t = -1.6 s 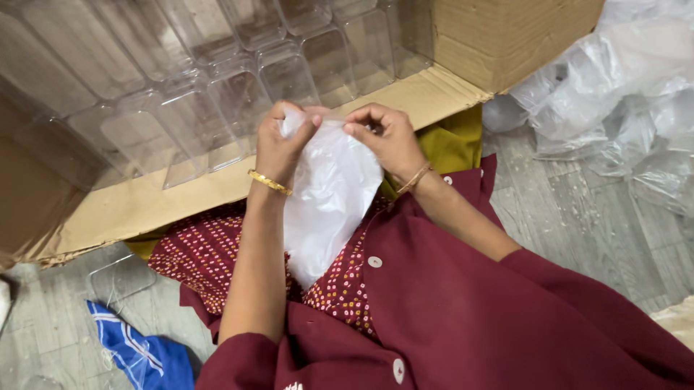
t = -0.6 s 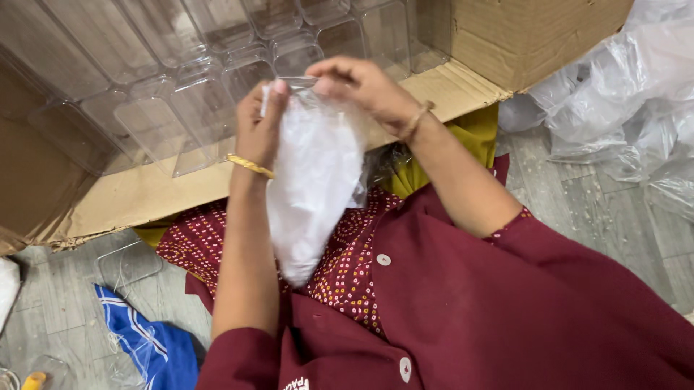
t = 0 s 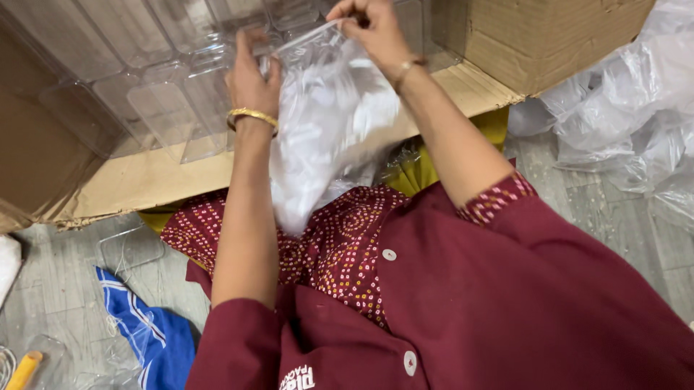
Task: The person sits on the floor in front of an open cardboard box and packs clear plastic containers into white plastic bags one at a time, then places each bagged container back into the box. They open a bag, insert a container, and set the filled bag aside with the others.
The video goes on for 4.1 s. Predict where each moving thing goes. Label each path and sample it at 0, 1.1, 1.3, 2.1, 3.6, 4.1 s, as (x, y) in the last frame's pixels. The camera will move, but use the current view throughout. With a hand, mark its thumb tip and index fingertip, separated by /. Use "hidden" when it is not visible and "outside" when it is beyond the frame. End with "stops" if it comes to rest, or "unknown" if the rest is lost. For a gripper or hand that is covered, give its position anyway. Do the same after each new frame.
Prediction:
bundle of white plastic bags: (304, 163) (332, 199) (329, 207) (351, 210) (272, 192) (282, 186)
thin translucent plastic bag: (336, 108) (386, 132) (378, 135) (316, 117) hidden hidden
clear plastic container: hidden (357, 76) (359, 90) (337, 124) hidden hidden
clear plastic container: hidden hidden hidden hidden (274, 84) (322, 91)
left hand: (280, 59)/(269, 42) (323, 66)/(316, 39) (321, 65)/(323, 51) (350, 115)/(353, 105) (254, 122)/(255, 119) (255, 103)/(245, 70)
right hand: (335, 22)/(327, 14) (396, 59)/(385, 38) (392, 68)/(379, 45) (404, 74)/(384, 58) (307, 95)/(314, 54) (336, 91)/(324, 64)

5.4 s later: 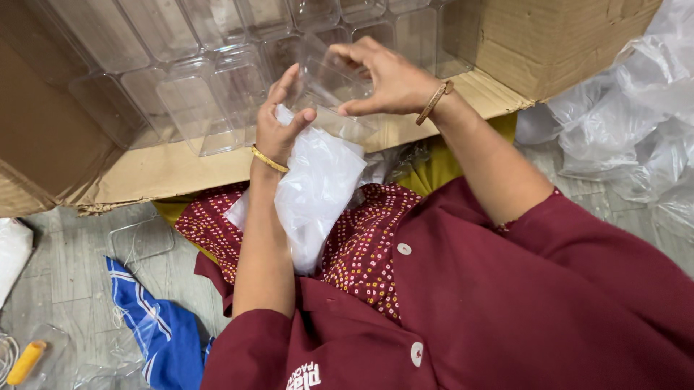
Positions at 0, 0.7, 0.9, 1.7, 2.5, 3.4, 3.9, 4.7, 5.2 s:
bundle of white plastic bags: (314, 190) (321, 187) (322, 189) (323, 195) (330, 172) (340, 193) (328, 181) (337, 195) (344, 184)
clear plastic container: (338, 89) (338, 95) (342, 95) (359, 103) (350, 59) (350, 59) (346, 70) (366, 97) (615, 57)
thin translucent plastic bag: hidden hidden hidden hidden hidden (357, 138) (356, 104) (351, 80) (615, 57)
left hand: (315, 115)/(297, 67) (313, 108)/(301, 67) (319, 113)/(302, 64) (352, 128)/(335, 61) (313, 63)/(311, 58) (328, 84)/(332, 90) (316, 67)/(308, 57) (365, 103)/(364, 96) (359, 99)/(350, 88)
right hand: (345, 114)/(334, 47) (359, 129)/(343, 61) (361, 135)/(347, 66) (375, 145)/(364, 74) (361, 73)/(396, 35) (358, 77)/(356, 86) (367, 30)/(351, 16) (402, 64)/(382, 62) (649, 77)/(674, 95)

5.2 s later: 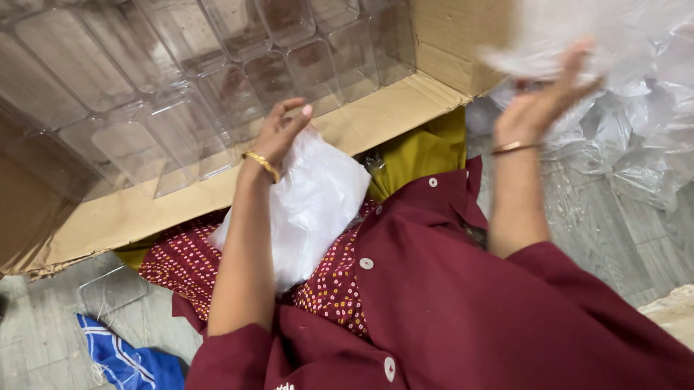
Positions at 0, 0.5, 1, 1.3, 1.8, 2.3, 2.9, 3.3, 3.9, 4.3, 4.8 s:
bundle of white plastic bags: (311, 200) (308, 194) (307, 203) (293, 211) (231, 221) (274, 188) (296, 225) (304, 219) (298, 196) (291, 204) (298, 204)
thin translucent plastic bag: hidden hidden (314, 158) (283, 158) (231, 159) (276, 137) (260, 114) (336, 104) (512, 164) stops
clear plastic container: hidden hidden (192, 123) (192, 123) (191, 121) (270, 111) (285, 124) (349, 107) (511, 168) stops
left hand: (310, 115)/(302, 104) (283, 115)/(296, 116) (285, 114)/(279, 120) (231, 115)/(245, 121) (157, 127)/(153, 108) (230, 83)/(235, 83) (296, 127)/(293, 112) (300, 122)/(294, 111) (244, 96)/(257, 105) (248, 90)/(251, 90) (273, 119)/(266, 125)
right hand: (580, 53)/(610, 65) (469, 38)/(487, 19) (308, 118)/(307, 116) (282, 107)/(289, 126) (211, 93)/(188, 77) (274, 65)/(273, 70) (318, 83)/(298, 81) (384, 108)/(381, 54) (568, 89)/(590, 72) (284, 143)/(278, 115) (299, 124)/(295, 121)

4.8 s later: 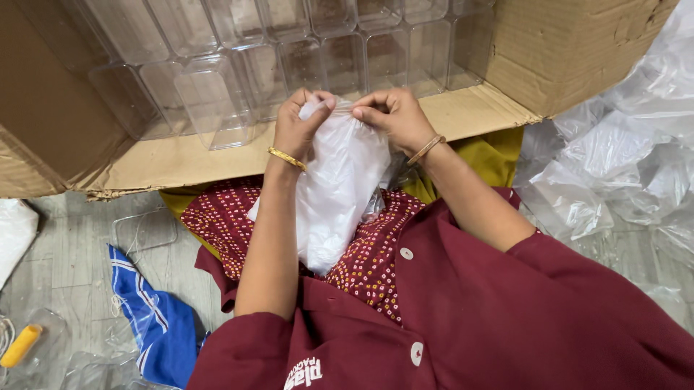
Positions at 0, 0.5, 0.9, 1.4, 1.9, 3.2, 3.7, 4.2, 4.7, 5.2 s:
bundle of white plastic bags: (336, 190) (321, 194) (242, 195) (294, 189) (305, 197) (369, 186) (364, 193) (366, 199) (355, 163) (370, 173)
thin translucent plastic bag: (352, 146) (323, 138) (251, 120) (295, 120) (339, 91) (647, 190) (676, 246) stops
clear plastic container: (215, 103) (215, 103) (215, 103) (297, 94) (333, 113) (637, 196) (665, 255) stops
thin translucent plastic bag: hidden hidden hidden hidden hidden hidden (404, 150) (397, 134) (427, 70) (401, 122)
clear plastic container: hidden hidden hidden hidden hidden (385, 64) (385, 64) (385, 64) (381, 65) (399, 81)
left hand: (332, 102)/(324, 106) (283, 89)/(292, 105) (203, 97)/(191, 97) (270, 76)/(274, 71) (300, 114)/(297, 112) (362, 82)/(372, 91) (388, 101)/(390, 101) (377, 84)/(378, 109) (353, 50)/(346, 50) (363, 59)/(359, 64)
right hand: (356, 113)/(352, 109) (342, 91)/(338, 105) (246, 58)/(240, 56) (322, 57)/(314, 47) (334, 114)/(329, 109) (611, 154)/(580, 152) (403, 120)/(402, 118) (410, 92)/(402, 97) (392, 43)/(395, 30) (434, 65)/(429, 45)

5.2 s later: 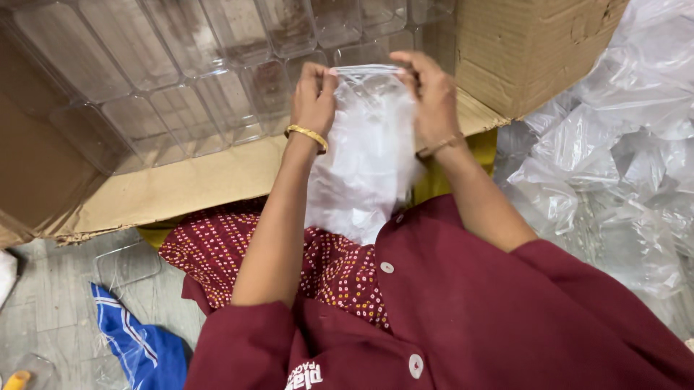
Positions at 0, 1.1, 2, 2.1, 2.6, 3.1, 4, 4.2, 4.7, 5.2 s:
bundle of white plastic bags: (352, 184) (388, 225) (382, 177) (373, 174) (369, 186) (329, 160) (316, 175) (322, 177) (328, 191) (346, 217)
thin translucent plastic bag: (371, 135) (382, 150) (638, 201) stops
clear plastic container: (369, 92) (395, 154) (636, 209) stops
thin translucent plastic bag: hidden hidden hidden hidden (386, 143) (337, 113) (322, 113) (329, 115) (360, 130) (410, 122)
clear plastic container: hidden hidden hidden hidden hidden hidden (313, 85) (316, 88) (343, 98) (395, 130)
left hand: (333, 72)/(329, 77) (414, 131)/(418, 125) (367, 78)/(384, 88) (365, 85)/(379, 87) (374, 108)/(365, 111) (292, 66)/(284, 82) (286, 72)/(275, 58) (296, 76)/(295, 61) (315, 67)/(310, 71) (352, 134)/(353, 133)
right hand: (403, 73)/(395, 53) (408, 208)/(459, 122) (407, 140)/(406, 115) (394, 126)/(395, 116) (404, 101)/(403, 101) (362, 50)/(358, 47) (343, 68)/(339, 57) (345, 65)/(328, 36) (379, 73)/(369, 63) (412, 129)/(399, 124)

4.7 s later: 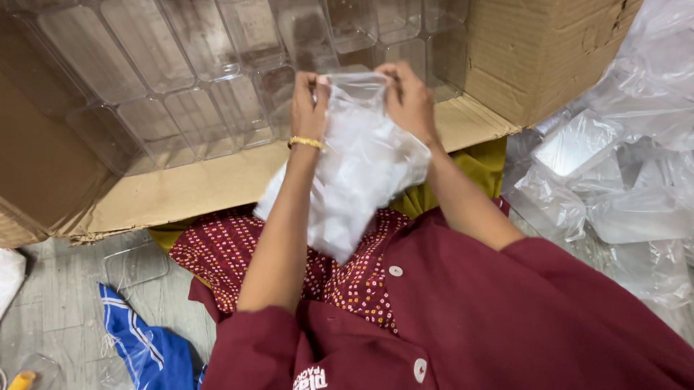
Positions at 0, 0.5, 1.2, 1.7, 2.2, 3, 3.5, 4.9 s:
bundle of white plastic bags: (336, 195) (353, 221) (364, 211) (365, 195) (361, 205) (376, 179) (362, 169) (376, 216)
thin translucent plastic bag: (374, 135) (423, 129) (557, 126) (650, 199) stops
clear plastic container: (356, 103) (405, 136) (553, 110) (650, 213) stops
thin translucent plastic bag: hidden hidden hidden hidden (385, 163) (406, 127) (406, 106) (394, 134)
clear plastic container: hidden hidden (406, 72) (406, 72) (406, 72) (406, 72) (402, 74) (417, 131)
left hand: (327, 73)/(321, 76) (361, 139)/(361, 138) (388, 123)/(384, 116) (368, 98)/(381, 119) (387, 116)/(375, 119) (380, 71)/(373, 90) (378, 61)/(373, 63) (411, 140)/(417, 129)
right hand: (389, 79)/(380, 69) (421, 135)/(408, 129) (558, 160)/(539, 145) (562, 146)/(562, 132) (406, 132)/(397, 132) (442, 91)/(462, 58) (429, 50)/(415, 30) (504, 139)/(475, 94)

